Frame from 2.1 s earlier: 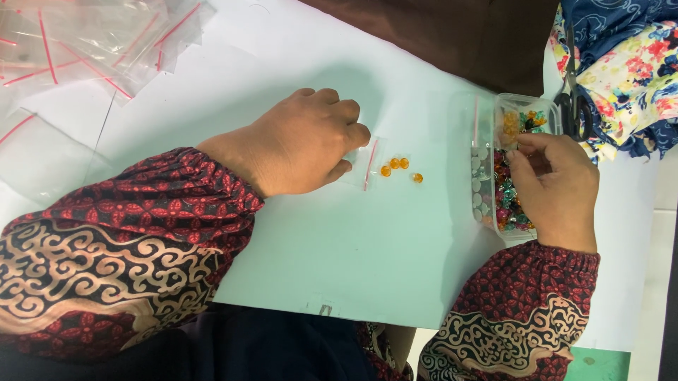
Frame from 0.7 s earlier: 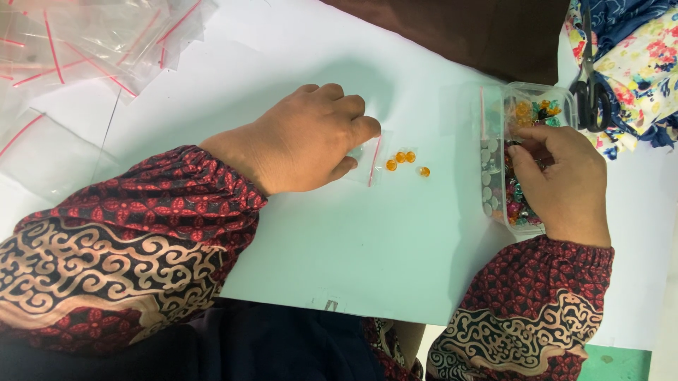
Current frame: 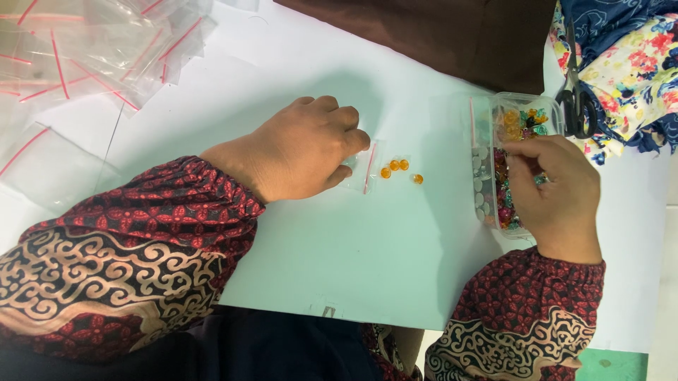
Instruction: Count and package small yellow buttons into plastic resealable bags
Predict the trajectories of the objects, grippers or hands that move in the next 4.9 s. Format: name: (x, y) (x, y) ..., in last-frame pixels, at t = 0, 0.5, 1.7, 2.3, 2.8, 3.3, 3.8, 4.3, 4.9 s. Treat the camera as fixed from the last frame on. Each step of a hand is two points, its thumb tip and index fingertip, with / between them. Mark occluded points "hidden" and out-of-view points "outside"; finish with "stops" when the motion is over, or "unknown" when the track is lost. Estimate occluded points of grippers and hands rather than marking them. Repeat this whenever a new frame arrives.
small clear zip bag with red seal: (360, 166) (360, 166) (360, 166) (360, 166) (356, 158) (365, 166) (354, 169) (360, 175) (358, 153)
left hand: (345, 172)/(356, 146) (344, 171)/(354, 146) (339, 111)/(354, 106) (333, 145)/(327, 139) (342, 130)/(337, 128) (346, 198)/(395, 114) (348, 184)/(375, 144) (353, 180)/(370, 155) (355, 167)/(360, 141)
right hand: (518, 155)/(506, 147) (548, 172)/(530, 159) (508, 143)/(501, 147) (367, 158)/(373, 141) (375, 166)/(377, 154) (377, 164)/(400, 125) (378, 188)/(385, 144) (377, 183)/(392, 144) (404, 182)/(386, 165)

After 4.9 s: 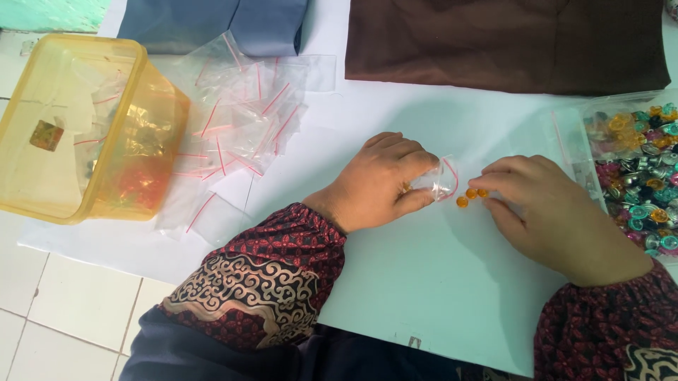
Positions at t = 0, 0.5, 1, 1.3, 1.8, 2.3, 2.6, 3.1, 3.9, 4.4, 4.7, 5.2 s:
small clear zip bag with red seal: (436, 181) (437, 180) (443, 188) (444, 195) (445, 197) (446, 195) (447, 198) (447, 200) stops
small yellow button: (483, 193) hidden hidden hidden hidden hidden hidden hidden hidden hidden hidden (465, 199)
left hand: (432, 195)/(433, 171) (431, 191)/(429, 175) (438, 201)/(432, 190) (447, 210)/(440, 193) (449, 212)/(438, 199) (450, 212)/(439, 194) (445, 211)/(441, 194) (437, 210)/(438, 197) (434, 208)/(437, 198) (432, 209)/(445, 195) (430, 209)/(442, 195) (443, 215)/(444, 199)
right hand: (491, 204)/(468, 189) (484, 214)/(474, 223) (491, 191)/(479, 186) (478, 200)/(468, 191) (473, 200)/(468, 195) (474, 200)/(464, 191) (472, 201)/(468, 193) (488, 192)/(486, 181) (485, 226)/(490, 213) (493, 215)/(470, 210) (485, 197)/(479, 189) (467, 212)/(465, 213)

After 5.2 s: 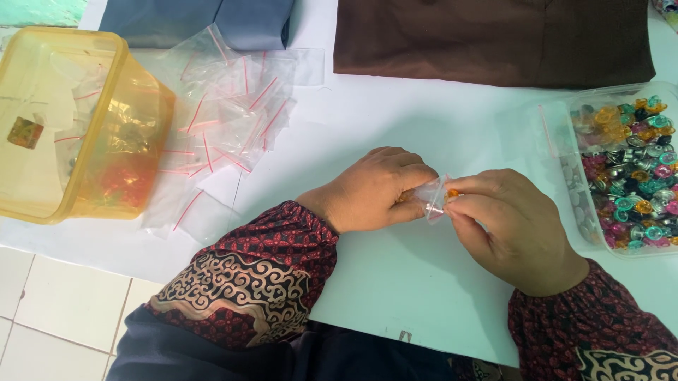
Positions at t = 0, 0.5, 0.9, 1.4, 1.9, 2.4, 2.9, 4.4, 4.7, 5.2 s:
small clear zip bag with red seal: (431, 198) (433, 196) (435, 186) (437, 176) (437, 179) (436, 185) (436, 187) (436, 193) (438, 198) (438, 200)
small yellow button: hidden hidden (474, 207) (474, 207) (474, 207) (474, 207) (466, 221) (458, 239) stops
left hand: (431, 210)/(432, 194) (433, 210)/(432, 192) (429, 199)/(436, 177) (433, 196)/(429, 170) (431, 197)/(430, 173) (428, 203)/(430, 180) (428, 203)/(430, 181) (428, 207)/(431, 186) (427, 212)/(430, 189) (425, 212)/(431, 191)
right hand: (454, 206)/(452, 208) (458, 203)/(456, 192) (443, 210)/(450, 188) (465, 223)/(459, 186) (491, 236)/(489, 201) (502, 216)/(475, 204) (477, 223)/(449, 210) (464, 234)/(467, 233) (464, 238)/(458, 224) (464, 235)/(459, 225)

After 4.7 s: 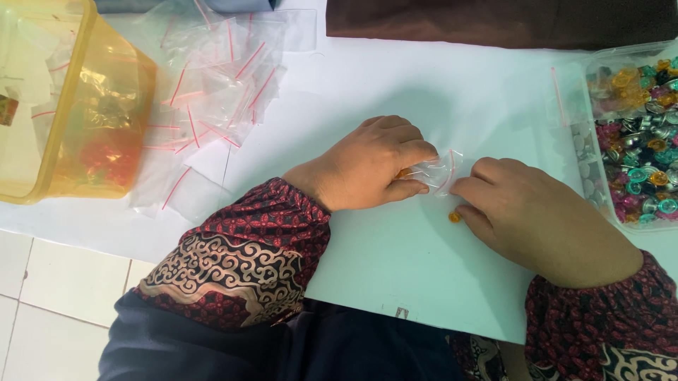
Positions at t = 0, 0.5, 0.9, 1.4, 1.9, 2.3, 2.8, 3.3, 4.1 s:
right hand: (464, 215)/(458, 200) (464, 211)/(458, 201) (466, 201)/(460, 204) (465, 196)/(461, 191) (464, 186)/(465, 184) (460, 216)/(459, 219) (468, 214)/(463, 222) (629, 124)/(620, 108) (501, 173)/(514, 165)

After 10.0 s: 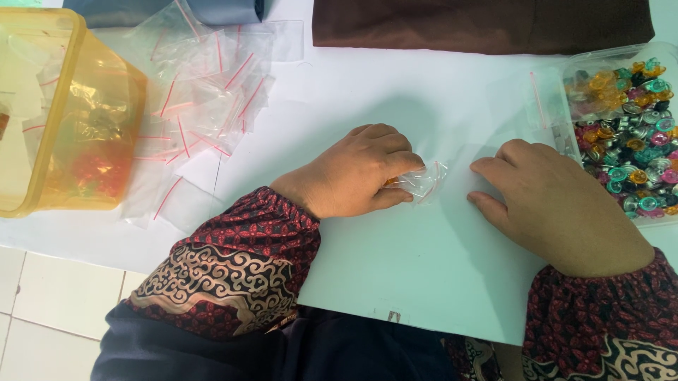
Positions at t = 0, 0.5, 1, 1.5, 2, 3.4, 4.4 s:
small clear zip bag with red seal: (423, 182) (422, 181) (422, 188) (425, 194) (427, 199) (407, 185) (410, 189)
clear plastic box of assorted buttons: (625, 134) (625, 134) (625, 134) (625, 134) (625, 134) (595, 137) (560, 132)
left hand: (408, 194)/(417, 172) (409, 194)/(417, 171) (417, 198)/(426, 177) (415, 207)/(431, 178) (425, 209)/(441, 175) (397, 200)/(408, 171) (398, 196)/(414, 172)
right hand: (476, 202)/(479, 173) (476, 201)/(477, 176) (440, 194)/(434, 177) (451, 191)/(437, 188) (450, 191)/(442, 187) (456, 188)/(459, 169) (489, 180)/(456, 170)

